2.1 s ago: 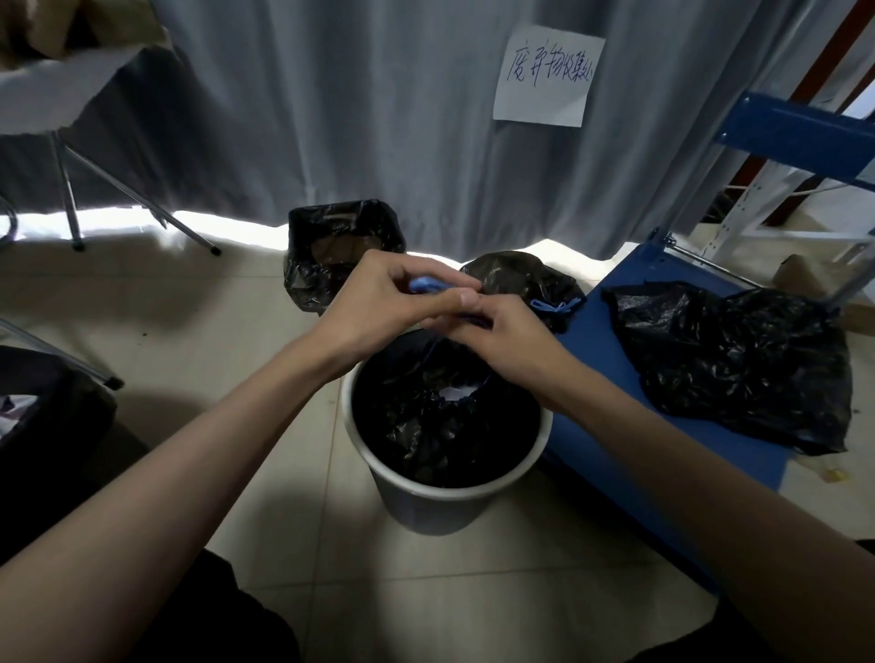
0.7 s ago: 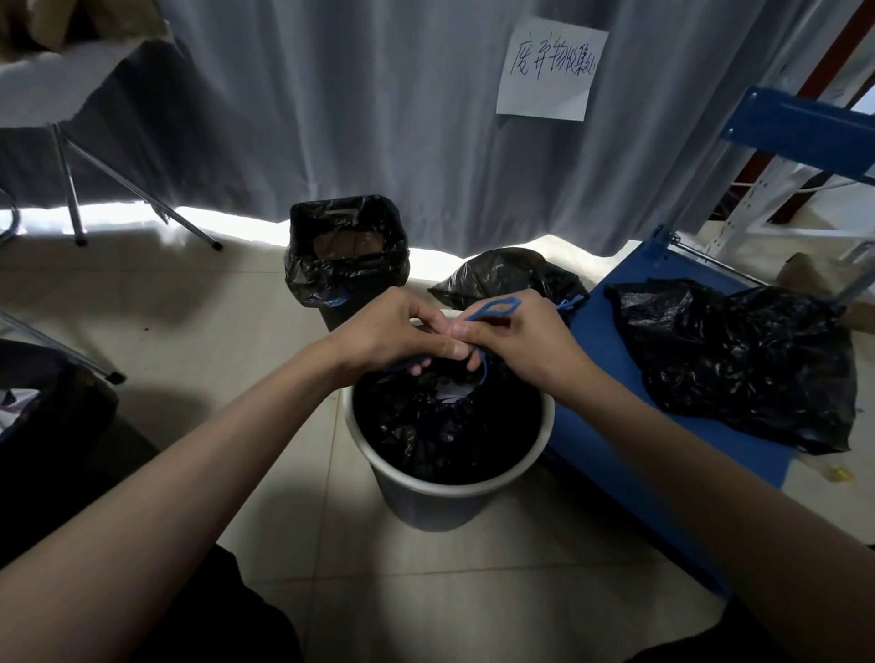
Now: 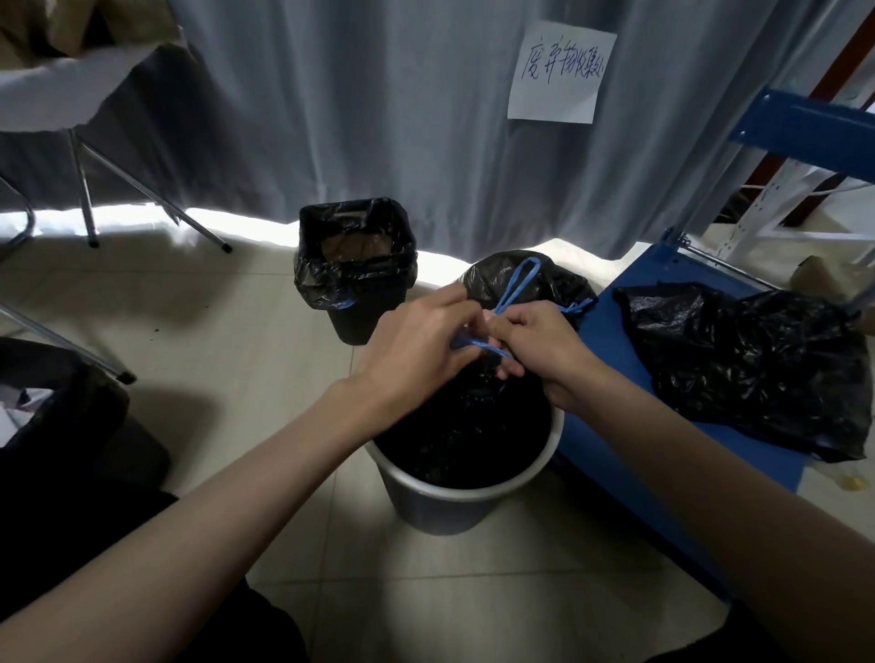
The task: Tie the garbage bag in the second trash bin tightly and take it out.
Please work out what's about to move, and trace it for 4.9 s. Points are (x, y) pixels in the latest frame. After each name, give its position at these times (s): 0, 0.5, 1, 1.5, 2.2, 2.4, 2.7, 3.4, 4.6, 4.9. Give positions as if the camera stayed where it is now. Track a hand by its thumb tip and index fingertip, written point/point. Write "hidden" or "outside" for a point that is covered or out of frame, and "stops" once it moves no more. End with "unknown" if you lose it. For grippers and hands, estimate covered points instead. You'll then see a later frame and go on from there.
filled black garbage bag with blue drawstring: (462, 421) (453, 412) (454, 405) (451, 415) (457, 422) (455, 425) (452, 421) (460, 428) (449, 422) (451, 420)
left hand: (491, 345)/(476, 335) (461, 319)/(457, 343) (464, 333)/(453, 335) (428, 366)/(404, 359) (460, 389)/(430, 363) (463, 396)/(411, 369) (460, 358)/(403, 356) (474, 400)/(468, 380) (440, 354)/(434, 340) (425, 355)/(428, 353)
right hand: (481, 311)/(491, 346) (443, 352)/(461, 346) (481, 319)/(495, 353) (480, 387)/(508, 393) (488, 374)/(511, 392) (488, 387)/(511, 390) (472, 389)/(506, 394) (472, 360)/(482, 387) (467, 344)/(448, 349) (480, 334)/(465, 340)

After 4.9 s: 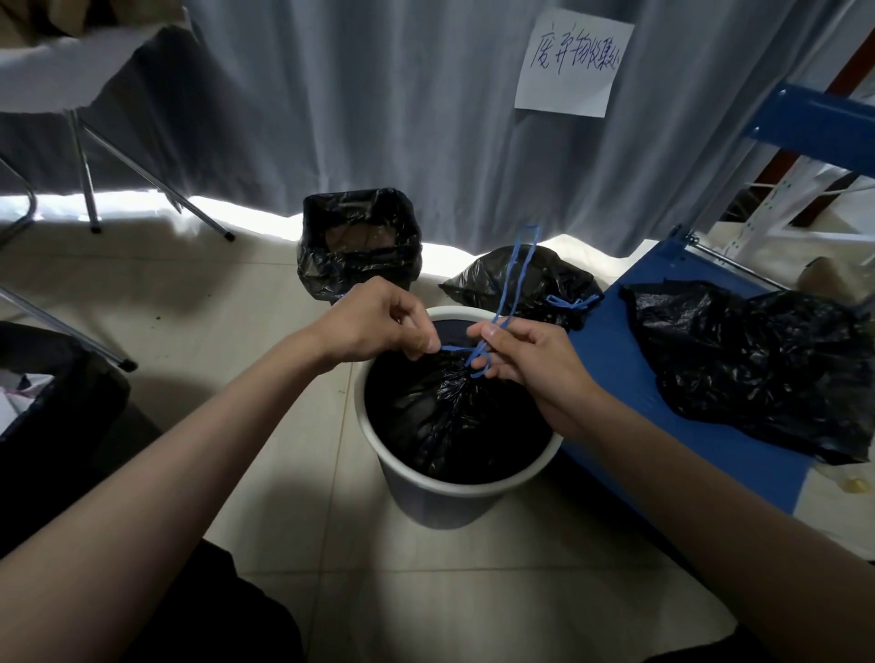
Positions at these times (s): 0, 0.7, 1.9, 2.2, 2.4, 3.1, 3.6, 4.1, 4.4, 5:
left hand: (430, 349)/(433, 346) (482, 368)/(467, 368) (484, 358)/(487, 356) (456, 358)/(467, 367) (449, 357)/(462, 361) (457, 355)/(459, 361) (450, 359)/(449, 356) (452, 361)/(441, 358) (447, 358)/(437, 358) (437, 364)/(430, 372)
right hand: (486, 328)/(471, 334) (464, 341)/(460, 344) (476, 335)/(476, 347) (473, 333)/(486, 335) (448, 363)/(473, 365) (477, 361)/(473, 368) (486, 402)/(490, 406) (476, 383)/(478, 394) (482, 387)/(489, 408) (507, 399)/(507, 417)

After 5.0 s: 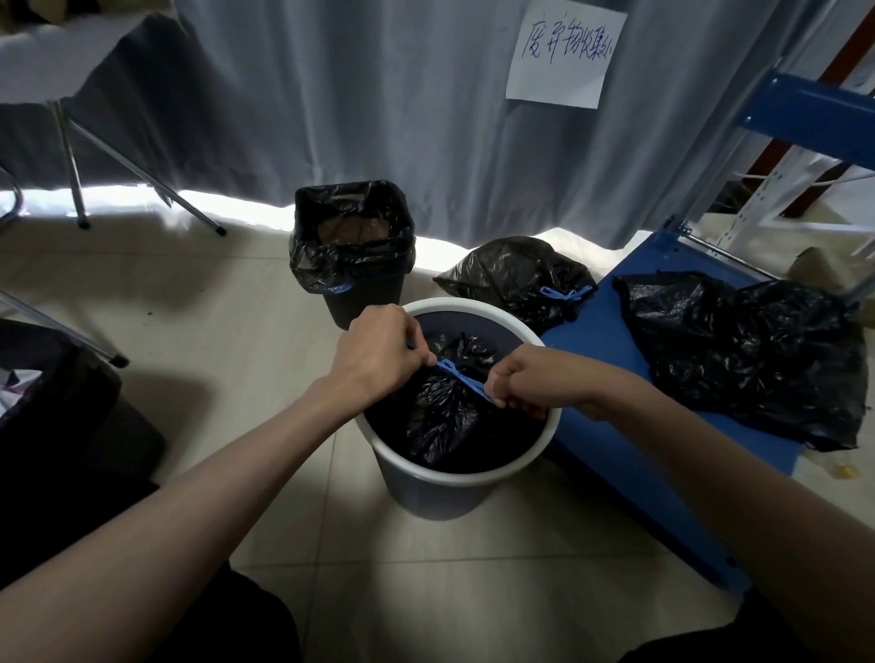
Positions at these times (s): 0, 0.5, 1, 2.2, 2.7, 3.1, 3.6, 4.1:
left hand: (431, 355)/(424, 363) (429, 334)/(432, 333) (441, 313)/(440, 257) (462, 359)/(446, 343) (467, 355)/(448, 350) (470, 357)/(453, 350) (470, 356)/(460, 358) (468, 363)/(446, 361)
right hand: (501, 389)/(501, 406) (460, 331)/(457, 329) (440, 341)/(444, 359) (460, 341)/(458, 337) (462, 327)/(460, 335) (471, 320)/(477, 339) (472, 331)/(475, 341) (467, 330)/(464, 329)

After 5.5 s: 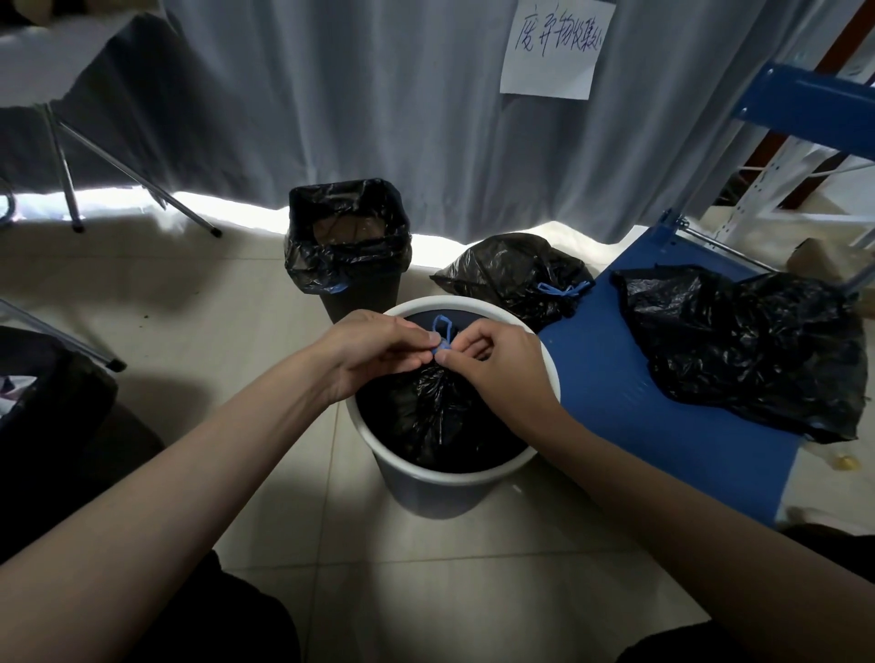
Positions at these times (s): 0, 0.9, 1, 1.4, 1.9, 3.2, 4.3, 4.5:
filled black garbage bag with blue drawstring: (442, 413) (445, 412) (444, 412) (439, 416) (442, 416) (448, 397) (517, 140) (556, 117)
left hand: (439, 341)/(438, 341) (424, 337)/(426, 327) (427, 330)/(431, 321) (422, 326)/(432, 322) (416, 329)/(423, 322) (404, 348)/(409, 349) outside outside
right hand: (437, 353)/(451, 356) (445, 364)/(452, 363) (445, 370)/(456, 370) (447, 403)/(462, 401) (442, 398)/(448, 396) (490, 357)/(481, 346) outside outside

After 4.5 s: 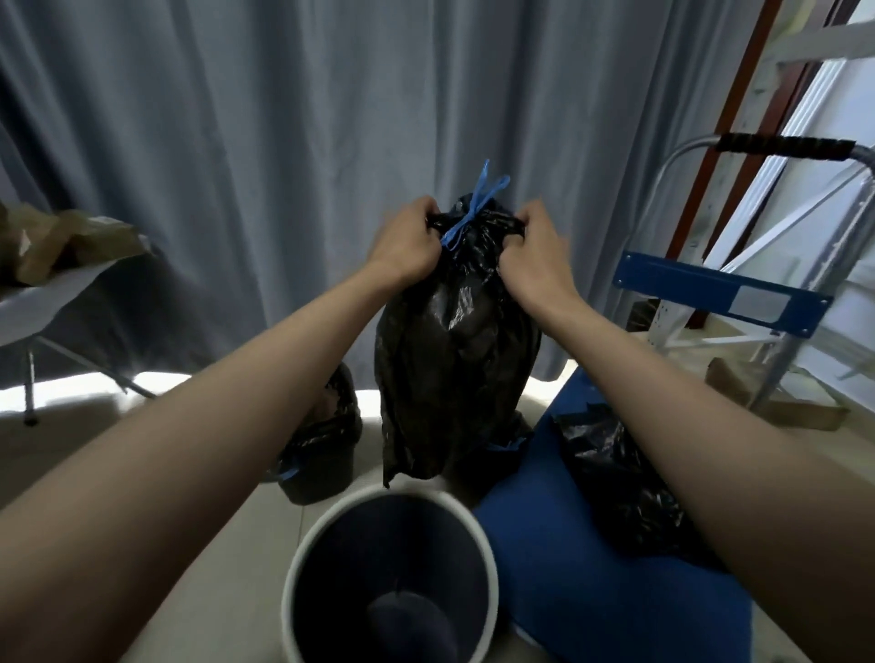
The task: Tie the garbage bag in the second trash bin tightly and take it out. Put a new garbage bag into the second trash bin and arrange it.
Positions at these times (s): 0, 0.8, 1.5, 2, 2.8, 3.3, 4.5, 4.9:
filled black garbage bag with blue drawstring: (454, 342) (503, 396) (503, 369) stops
empty black garbage bag: (622, 472) (622, 472) (622, 472) (648, 458) (606, 394) (502, 427) (369, 568) (420, 614)
left hand: (423, 230)/(436, 227) (495, 394)/(500, 382) (503, 404)/(502, 381) (602, 480)/(599, 457) (568, 375)/(573, 370) (486, 351)/(500, 346) (342, 481)/(340, 463) (420, 609)/(404, 611)
right hand: (521, 239)/(510, 228) (519, 406)/(518, 403) (539, 412)/(543, 394) (661, 480)/(667, 464) (586, 358)/(594, 347) (498, 403)/(503, 372) (416, 517)/(433, 495) (429, 543)/(435, 565)

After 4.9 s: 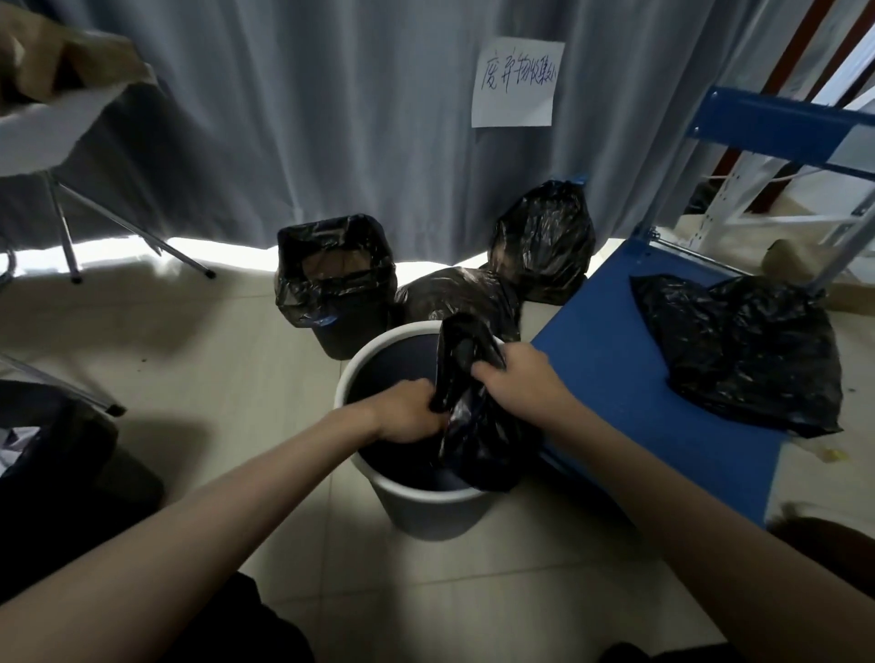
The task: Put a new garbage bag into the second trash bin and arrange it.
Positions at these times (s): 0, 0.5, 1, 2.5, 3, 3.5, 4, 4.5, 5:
empty black garbage bag: (472, 407) (438, 443) (448, 414) (454, 382) (456, 383) (472, 397) (460, 412) (472, 410) (475, 415)
left hand: (464, 421)/(447, 426) (436, 442)/(444, 409) (444, 376)/(415, 363) (422, 313)/(436, 311) (426, 312)/(413, 327) (481, 422)/(456, 396) (459, 370)/(456, 359) (461, 402)/(452, 393) (465, 405)/(463, 382)
right hand: (475, 364)/(480, 383) (450, 422)/(435, 394) (486, 363)/(493, 357) (529, 334)/(518, 332) (551, 372)/(535, 381) (551, 376)/(535, 388) (491, 380)/(478, 365) (513, 353)/(513, 362) (529, 397)/(542, 404)

